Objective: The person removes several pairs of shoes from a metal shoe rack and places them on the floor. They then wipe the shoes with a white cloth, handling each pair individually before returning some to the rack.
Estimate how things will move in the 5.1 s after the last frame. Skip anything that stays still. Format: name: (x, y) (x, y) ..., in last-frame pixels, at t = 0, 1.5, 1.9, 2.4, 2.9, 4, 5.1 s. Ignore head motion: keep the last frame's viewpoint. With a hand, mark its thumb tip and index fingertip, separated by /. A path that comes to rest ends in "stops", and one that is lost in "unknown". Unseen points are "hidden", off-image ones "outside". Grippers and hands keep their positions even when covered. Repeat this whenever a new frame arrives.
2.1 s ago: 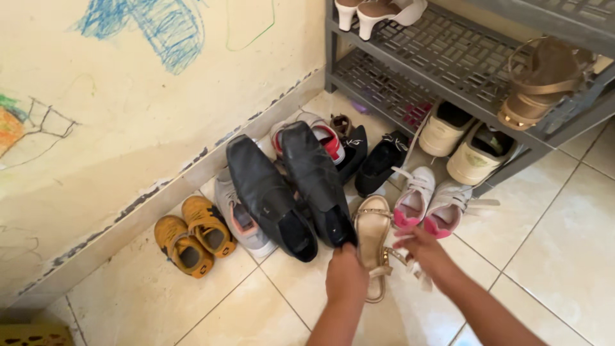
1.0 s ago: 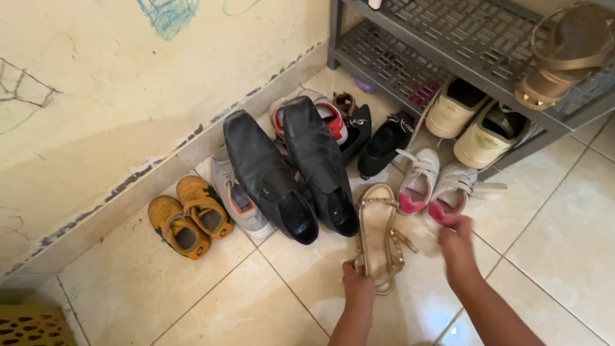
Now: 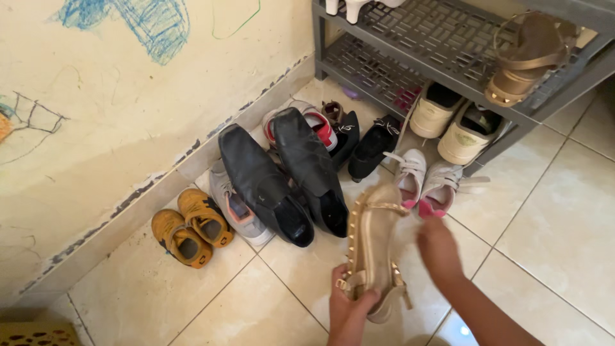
gold studded sandal: (375, 252) (359, 235) (374, 193) (367, 166) (371, 187) (364, 209) (369, 201)
white cloth: (408, 231) (347, 195) (376, 155) (372, 163) (408, 187) (359, 188) (368, 196)
left hand: (375, 290)/(356, 264) (373, 263)/(346, 235) (383, 213)/(360, 199) (364, 188)/(351, 183) (354, 196)/(353, 196) (326, 216)/(353, 210) (348, 209)/(352, 198)
right hand: (419, 229)/(423, 223) (378, 199)/(367, 198) (394, 165)/(395, 158) (387, 179)/(386, 174) (412, 207)/(411, 207) (373, 206)/(369, 199) (394, 212)/(391, 194)

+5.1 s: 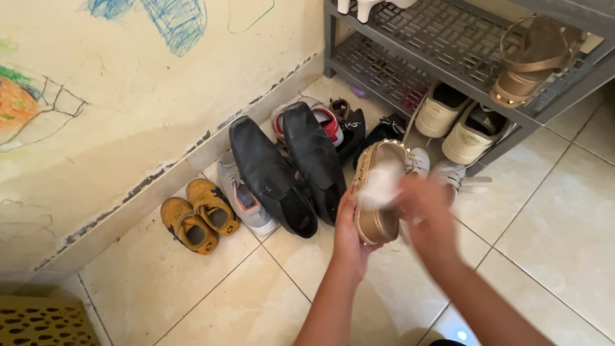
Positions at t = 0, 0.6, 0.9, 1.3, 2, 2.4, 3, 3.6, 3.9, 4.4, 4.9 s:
gold studded sandal: (380, 192) (387, 190) (357, 178) (348, 180) (386, 203) (381, 206) (369, 212) (372, 225) (365, 215) (367, 213) (368, 233)
white cloth: (380, 185) (353, 220) (424, 188) (404, 235) (437, 229) (442, 229) (449, 203) (430, 224) (432, 215) (430, 211) (429, 226)
left hand: (358, 200)/(362, 190) (349, 218)/(373, 214) (336, 209)/(364, 196) (326, 213)/(354, 194) (345, 221)/(360, 202) (344, 220)/(356, 201) (347, 230)/(357, 222) (349, 246)/(359, 246) (360, 236)/(368, 238) (361, 221)/(366, 227) (361, 240)/(366, 243)
right hand: (404, 203)/(402, 184) (389, 244)/(378, 228) (423, 215)/(418, 203) (415, 234)/(413, 231) (425, 191)/(417, 203) (418, 201)/(417, 203) (416, 170)/(403, 184) (398, 198)/(388, 210) (397, 196)/(396, 204) (397, 192)/(388, 190) (402, 206)/(400, 204)

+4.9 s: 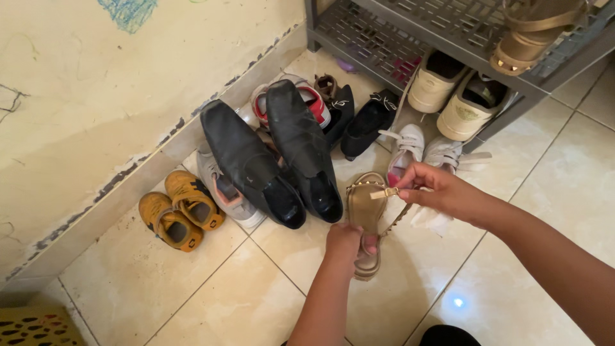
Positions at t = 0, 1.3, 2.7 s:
gold studded sandal: (366, 223) (376, 215) (365, 220)
white cloth: (431, 217) (436, 198) (427, 219)
left hand: (359, 229)/(364, 232) (364, 190)/(371, 194) (369, 209)/(373, 207)
right hand: (402, 195)/(400, 193) (411, 171)/(407, 169) (395, 210)/(387, 206)

